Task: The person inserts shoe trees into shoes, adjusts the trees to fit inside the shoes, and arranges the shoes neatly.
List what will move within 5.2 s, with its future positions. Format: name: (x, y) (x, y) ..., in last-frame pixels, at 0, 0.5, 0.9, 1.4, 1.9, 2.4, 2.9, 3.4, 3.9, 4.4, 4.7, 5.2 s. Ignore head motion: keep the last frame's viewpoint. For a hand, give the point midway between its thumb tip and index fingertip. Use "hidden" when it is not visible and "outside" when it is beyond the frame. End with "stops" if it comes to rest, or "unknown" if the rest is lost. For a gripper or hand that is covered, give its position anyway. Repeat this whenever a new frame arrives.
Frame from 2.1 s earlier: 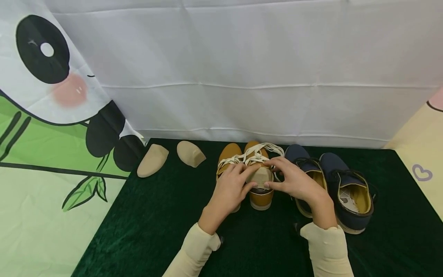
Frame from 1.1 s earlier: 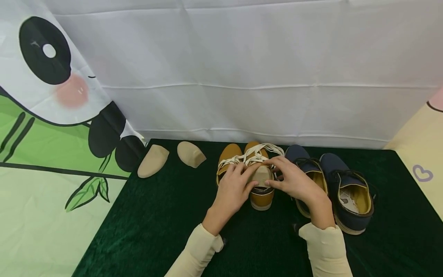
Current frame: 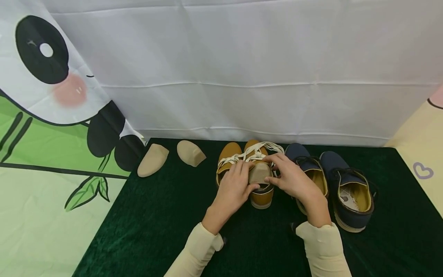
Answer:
left hand: (250, 174) (251, 177) (251, 177) (252, 172) (251, 170) (251, 172) (251, 173) (251, 172) (251, 173) (251, 174) (250, 174) (239, 165)

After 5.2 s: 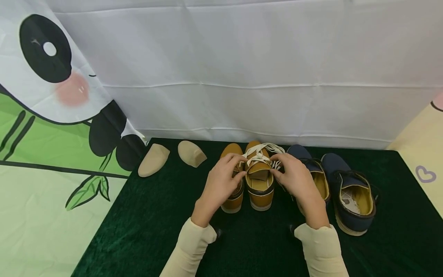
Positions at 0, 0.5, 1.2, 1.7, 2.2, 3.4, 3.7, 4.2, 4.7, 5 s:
beige shoe tree: (192, 153) (192, 153) (192, 153) (191, 151) (192, 150) (192, 151) (192, 152) (191, 153) (196, 151) (201, 148)
left hand: (240, 167) (217, 157) (199, 150) (200, 153) (199, 156) (195, 153) (194, 154) (188, 151) (191, 149) (196, 147)
right hand: (265, 164) (282, 163) (296, 167) (297, 170) (297, 170) (300, 170) (302, 170) (305, 170) (308, 169) (308, 167)

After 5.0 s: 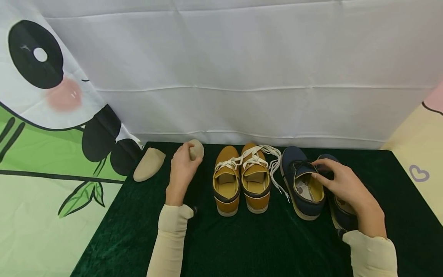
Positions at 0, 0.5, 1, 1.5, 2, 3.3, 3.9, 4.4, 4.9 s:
beige shoe tree: (195, 151) (202, 144) (206, 139) (216, 144) (226, 149) (271, 170) (287, 179) (301, 187) (312, 194)
left hand: (191, 150) (201, 148) (210, 146) (218, 149) (231, 157) (278, 185) (295, 193) (309, 197) (318, 200)

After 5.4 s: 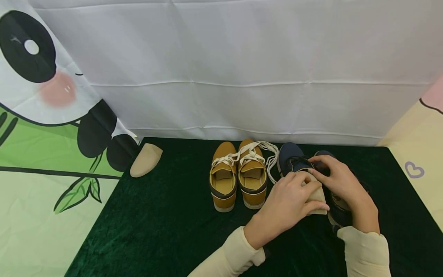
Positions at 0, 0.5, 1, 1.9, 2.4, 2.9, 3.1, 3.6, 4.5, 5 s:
beige shoe tree: (312, 192) (312, 192) (313, 192) (317, 189) (317, 187) (315, 185) (315, 185) (311, 182) stops
left hand: (317, 194) (316, 193) (315, 194) (317, 186) (315, 182) (313, 180) (312, 179) (308, 176) (300, 176) (299, 176)

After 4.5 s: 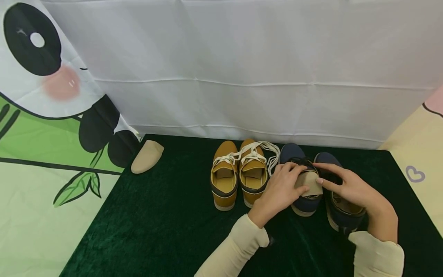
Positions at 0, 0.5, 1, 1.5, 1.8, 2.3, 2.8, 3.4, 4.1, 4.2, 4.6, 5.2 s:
beige shoe tree: (310, 183) (309, 183) (307, 182) (306, 181) (306, 181) (305, 181) (304, 180) (303, 179) stops
left hand: (301, 177) (300, 177) (299, 178) (297, 179) (297, 179) (296, 179) (295, 178) (295, 178) (291, 168) stops
right hand: (308, 171) (306, 172) (303, 173) (301, 173) (301, 173) (300, 170) stops

